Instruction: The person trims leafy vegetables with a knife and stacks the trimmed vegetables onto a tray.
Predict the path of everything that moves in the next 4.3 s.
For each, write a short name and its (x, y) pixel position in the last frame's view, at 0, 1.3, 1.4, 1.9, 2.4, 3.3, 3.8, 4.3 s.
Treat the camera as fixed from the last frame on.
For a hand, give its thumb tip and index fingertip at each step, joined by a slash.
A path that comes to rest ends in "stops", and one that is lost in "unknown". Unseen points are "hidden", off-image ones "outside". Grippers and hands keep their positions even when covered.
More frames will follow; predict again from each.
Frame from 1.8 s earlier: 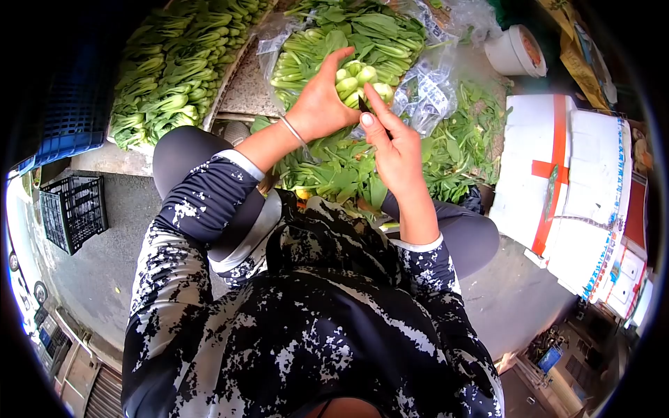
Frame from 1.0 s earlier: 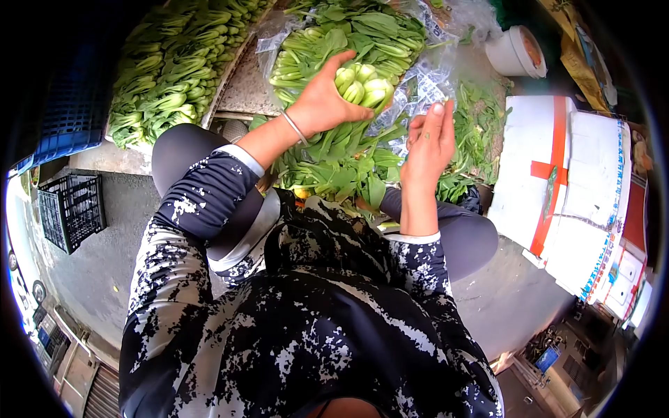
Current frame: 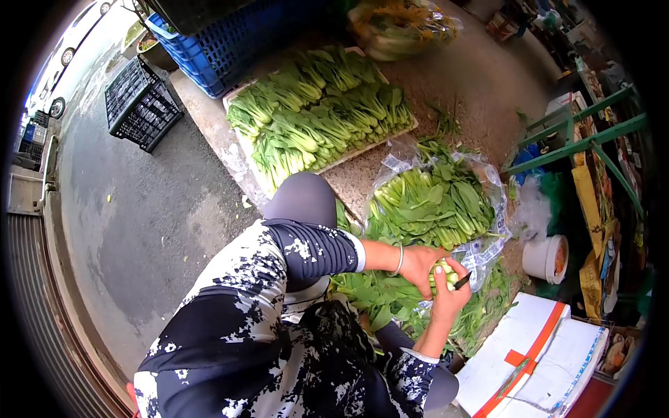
small knife with green handle: (460, 283) (459, 255) (460, 250) (457, 241) (454, 241) (455, 288) (449, 291) (443, 295)
bunch of bok choy: (441, 277) (383, 54) (372, 53) (372, 65) (374, 68) (426, 125) hidden hidden
left hand: (423, 297)/(454, 246) (394, 69)/(420, 58) (371, 63)/(397, 58) (353, 72)/(377, 69) (354, 76)/(372, 66) (355, 227)/(383, 212) (389, 273)/(409, 260) (423, 285)/(428, 272)
right hand: (439, 268)/(447, 262) (451, 242)/(449, 238) (450, 239)/(447, 235) (448, 230)/(444, 231) (445, 229)/(441, 228) (446, 280)/(446, 274) (439, 247)/(436, 250) (435, 277)/(438, 272)

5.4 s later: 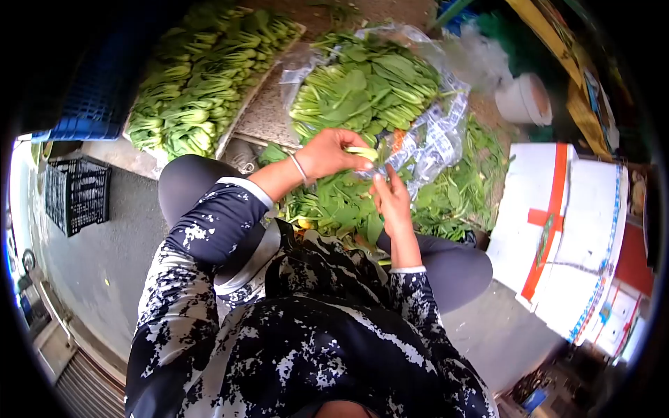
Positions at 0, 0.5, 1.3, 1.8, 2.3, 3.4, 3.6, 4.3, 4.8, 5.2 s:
small knife with green handle: (384, 175) (396, 172) (393, 138) (403, 152) hidden (417, 195) (406, 219) (382, 234) (400, 203) (415, 178)
bunch of bok choy: (360, 155) (361, 147) (347, 154) (348, 146) (357, 171) (383, 179) (377, 178) (359, 201) (366, 166) (358, 139)
left hand: (368, 166)/(368, 155) (368, 175)/(366, 148) (352, 163)/(351, 150) (359, 156)/(352, 142) (364, 178)/(363, 170) (386, 201)/(393, 173) (384, 197)/(389, 174) (359, 219)/(362, 203) (375, 182)/(373, 166) (367, 152)/(364, 135)
right hand: (378, 174)/(385, 166) (377, 160)/(373, 157) (399, 113)/(404, 116) (404, 127)/(413, 132) (383, 144)/(395, 133) (415, 178)/(395, 184) (422, 193)/(407, 176) (380, 210)/(373, 196) (399, 157)/(398, 160) (431, 96)/(434, 87)

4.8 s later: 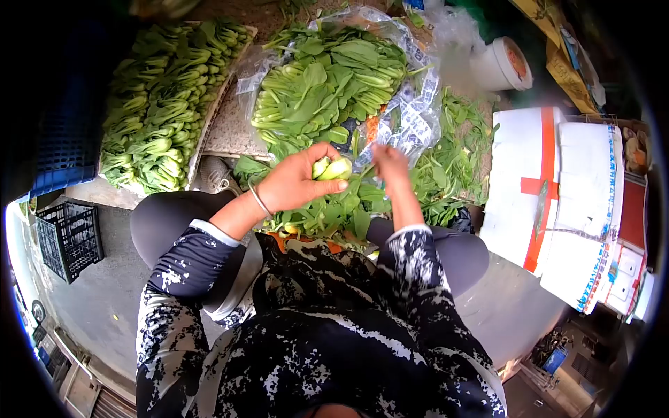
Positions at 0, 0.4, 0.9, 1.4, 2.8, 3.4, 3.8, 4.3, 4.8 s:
small knife with green handle: (377, 201) (389, 171) (402, 135) (390, 200) hidden hidden hidden (382, 200) (391, 219)
bunch of bok choy: (331, 170) (319, 142) (332, 153) (345, 170) (324, 185) (326, 159) (349, 181) (349, 198) (349, 218)
left hand: (343, 187)/(340, 168) (331, 154)/(326, 136) (340, 157)/(348, 140) (357, 188)/(361, 170) (311, 193)/(314, 181) (322, 167)/(329, 153) (350, 201)/(357, 183) (344, 219)/(350, 201) (340, 239)/(347, 226)
right hand: (371, 149)/(372, 151) (399, 77)/(401, 67) (385, 120)/(381, 127) (387, 185)/(380, 163) (377, 191)/(379, 188) (389, 79)/(395, 72) (382, 171)/(377, 156) (376, 204)/(377, 176) (373, 214)/(369, 199)

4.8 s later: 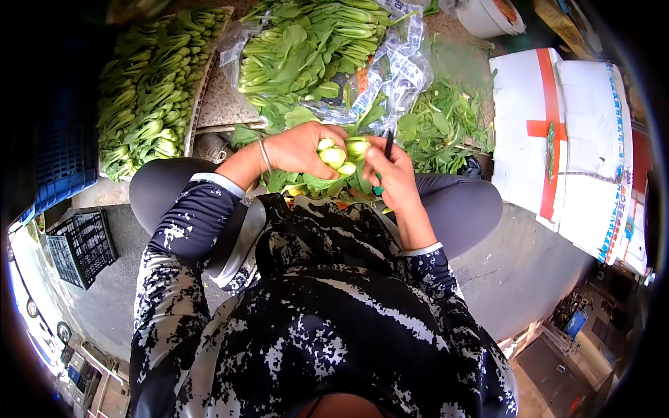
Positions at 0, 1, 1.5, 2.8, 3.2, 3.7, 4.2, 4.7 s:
small knife with green handle: (387, 155) hidden hidden (378, 132) (389, 145) (383, 77) (376, 37) (372, 12)
bunch of bok choy: (340, 157) (326, 145) (318, 118) (338, 148) (332, 154) (327, 152) (314, 131) (309, 107)
left hand: (333, 180)/(340, 166) (322, 166)/(328, 152) (322, 128)/(322, 101) (335, 167)/(351, 146) (326, 174)/(343, 154) (321, 172)/(339, 148) (319, 153)/(333, 126) (313, 122)/(326, 86)
right hand: (365, 150)/(362, 139) (351, 150)/(352, 137) (365, 32)/(367, 37) (377, 137)/(376, 116) (377, 137)/(364, 130) (352, 144)/(354, 132) (364, 104)/(366, 101) (360, 17)/(369, 10)

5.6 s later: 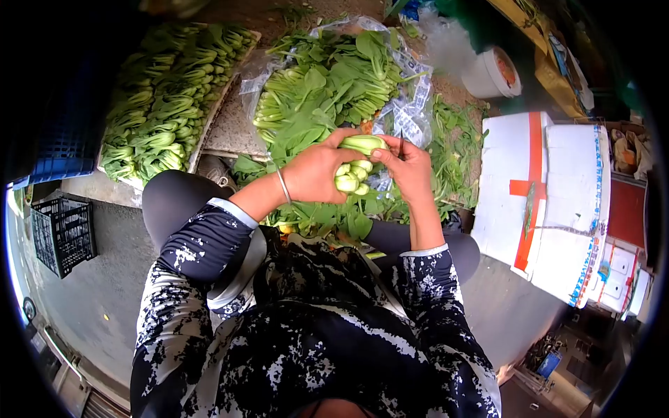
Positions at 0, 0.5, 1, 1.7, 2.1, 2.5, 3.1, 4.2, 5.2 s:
small knife with green handle: (400, 153) (385, 168) (404, 185) (397, 147) (393, 126) (389, 71) (403, 152) (408, 173) (388, 85)
bunch of bok choy: (352, 177) (356, 193) (353, 197) (335, 171) (328, 175) (325, 142) (349, 188) (341, 200) (319, 163)
left hand: (344, 191)/(366, 159) (347, 208)/(367, 176) (343, 212)/(367, 184) (331, 187)/(346, 160) (327, 194)/(349, 162) (325, 165)/(343, 128) (338, 211)/(368, 184) (335, 214)/(362, 182) (313, 160)/(326, 131)
right hand: (375, 151)/(378, 137) (387, 171)/(381, 156) (401, 170)/(391, 163) (390, 178)/(391, 159) (369, 122)/(367, 114) (375, 73)/(384, 77) (381, 148)/(378, 141) (393, 166)/(385, 162) (376, 86)/(388, 76)

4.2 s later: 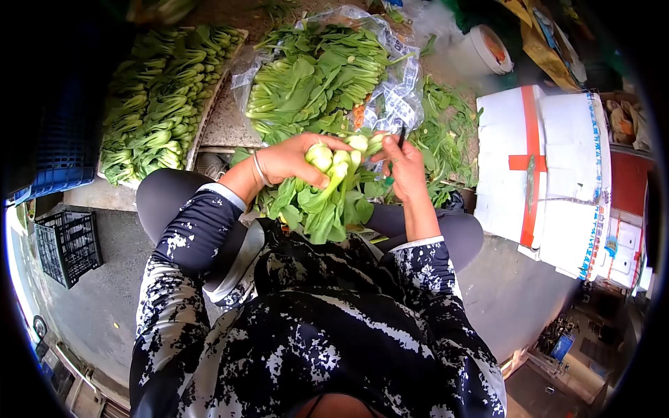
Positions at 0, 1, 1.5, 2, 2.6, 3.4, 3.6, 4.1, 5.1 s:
small knife with green handle: (399, 146) (376, 68) (401, 52) (385, 105) (413, 149) (399, 146) (409, 171) (410, 175) (422, 152)
bunch of bok choy: (332, 173) (309, 140) (307, 124) (324, 139) (344, 159) (340, 169) (340, 175) (337, 183) (332, 160)
left hand: (326, 187)/(352, 156) (302, 136)/(314, 111) (311, 137)/(320, 110) (320, 164)/(339, 108) (329, 189)/(356, 137) (326, 191)/(356, 149) (322, 199)/(356, 157) (321, 206)/(353, 169) (325, 167)/(351, 128)
right hand: (384, 140)/(376, 137) (363, 69)/(375, 59) (383, 50)/(383, 53) (364, 104)/(364, 109) (419, 128)/(389, 129) (399, 149)/(390, 133) (410, 141)/(397, 121) (395, 153)/(386, 134) (399, 139)/(400, 127)

